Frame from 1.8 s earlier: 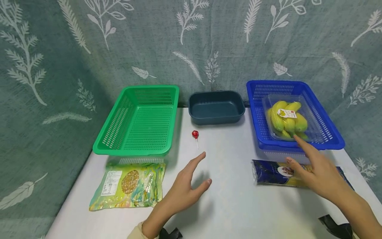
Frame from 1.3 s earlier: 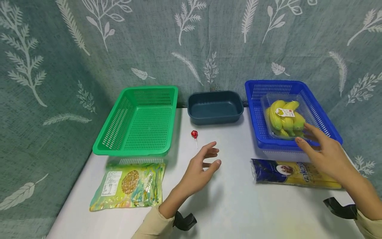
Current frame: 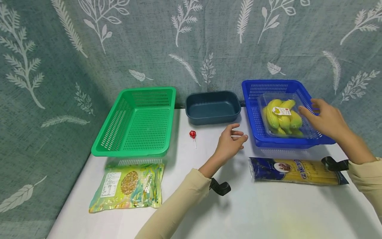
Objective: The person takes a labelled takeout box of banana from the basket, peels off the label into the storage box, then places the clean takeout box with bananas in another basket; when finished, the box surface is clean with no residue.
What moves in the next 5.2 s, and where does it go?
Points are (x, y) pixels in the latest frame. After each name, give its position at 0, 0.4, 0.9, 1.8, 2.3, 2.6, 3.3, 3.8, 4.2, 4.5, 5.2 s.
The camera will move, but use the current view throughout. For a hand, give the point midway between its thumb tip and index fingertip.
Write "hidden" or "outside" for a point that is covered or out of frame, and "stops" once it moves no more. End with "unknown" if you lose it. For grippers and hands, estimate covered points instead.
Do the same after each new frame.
clear plastic box of bananas: (285, 116) (285, 116) (285, 116) (279, 115) (278, 115) (278, 115) (277, 113) (281, 105) (284, 102) (283, 99) (272, 101)
white banana label sticker: (282, 112) (282, 112) (282, 112) (276, 110) (275, 111) (275, 111) (273, 109) (277, 102) (280, 98) (280, 96) (269, 98)
left hand: (239, 130) (242, 127) (246, 126) (248, 126) (247, 126) (248, 126) (248, 127) (248, 127) (247, 126) (245, 128) (236, 120)
right hand: (299, 104) (297, 100) (297, 97) (288, 99) (287, 102) (288, 104) (289, 100) (296, 89) (303, 85) (304, 84) (295, 86)

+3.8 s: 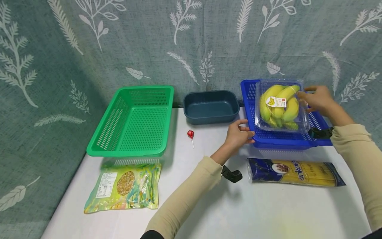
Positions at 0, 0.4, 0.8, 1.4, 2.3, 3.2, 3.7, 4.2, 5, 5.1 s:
clear plastic box of bananas: (281, 106) (283, 102) (283, 100) (272, 102) (248, 106) (227, 134) (217, 154) (215, 157) (210, 173) (210, 173)
white banana label sticker: (276, 102) (280, 98) (279, 97) (268, 99) (244, 105) (218, 130) (210, 146) (212, 147) (205, 162) (204, 164)
left hand: (246, 127) (246, 127) (244, 129) (235, 121) (214, 119) (187, 129) (182, 135) (176, 145) (177, 162) (177, 163)
right hand: (295, 90) (303, 85) (304, 85) (295, 87) (274, 101) (265, 113) (244, 141) (240, 148) (230, 165) (229, 166)

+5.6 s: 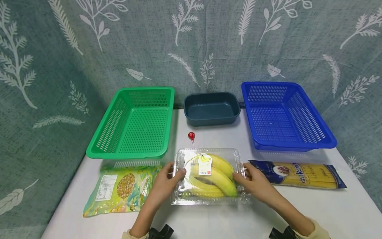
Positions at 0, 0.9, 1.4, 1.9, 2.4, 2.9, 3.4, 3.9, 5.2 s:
white banana label sticker: (205, 165) (206, 166) (206, 166) (207, 168) (207, 168) (207, 169) (205, 170) (205, 171) (220, 174)
right hand: (229, 170) (221, 152) (201, 154) (198, 157) (198, 157) (199, 157) (201, 163) (202, 164) (216, 169)

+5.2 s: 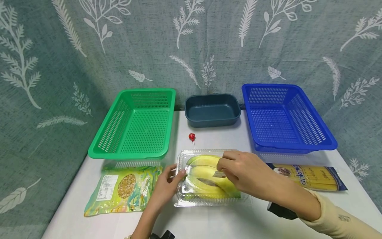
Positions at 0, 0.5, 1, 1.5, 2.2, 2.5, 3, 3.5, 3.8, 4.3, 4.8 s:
white banana label sticker: (220, 174) (235, 173) (245, 163) (244, 143) (236, 115) (232, 111) (226, 108) (223, 111) (222, 112) stops
left hand: (178, 167) (178, 170) (174, 147) (179, 121) (188, 107) (187, 106) (188, 109) (183, 108) (185, 112) stops
right hand: (216, 169) (233, 171) (244, 161) (245, 142) (234, 109) (229, 104) (221, 101) (217, 105) (216, 105) (216, 108) (216, 109)

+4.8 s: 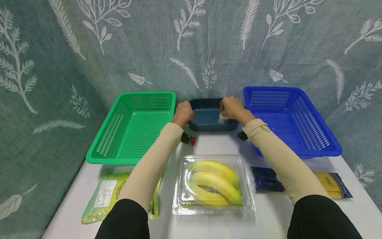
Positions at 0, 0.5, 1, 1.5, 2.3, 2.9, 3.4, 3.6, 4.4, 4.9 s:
left hand: (187, 115) (187, 115) (187, 115) (188, 115) (189, 103) (187, 108) (182, 120) (180, 127) (181, 157) (179, 159)
right hand: (217, 112) (216, 110) (216, 106) (217, 106) (218, 104) (227, 108) (233, 119) (235, 125) (241, 160) (240, 173)

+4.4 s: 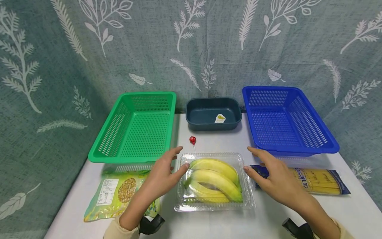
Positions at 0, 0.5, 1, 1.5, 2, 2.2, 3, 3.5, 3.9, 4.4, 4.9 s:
clear plastic box of bananas: (214, 181) (214, 181) (213, 182) (214, 183) (221, 183) (220, 179) (209, 164) (195, 152) (182, 144) (160, 132) (152, 122)
left hand: (181, 155) (180, 157) (180, 157) (181, 157) (185, 159) (183, 156) (169, 157) (153, 151) (139, 146) (118, 142) (118, 135)
right hand: (240, 158) (240, 170) (236, 176) (236, 181) (246, 180) (247, 177) (238, 156) (225, 140) (212, 127) (186, 108) (172, 95)

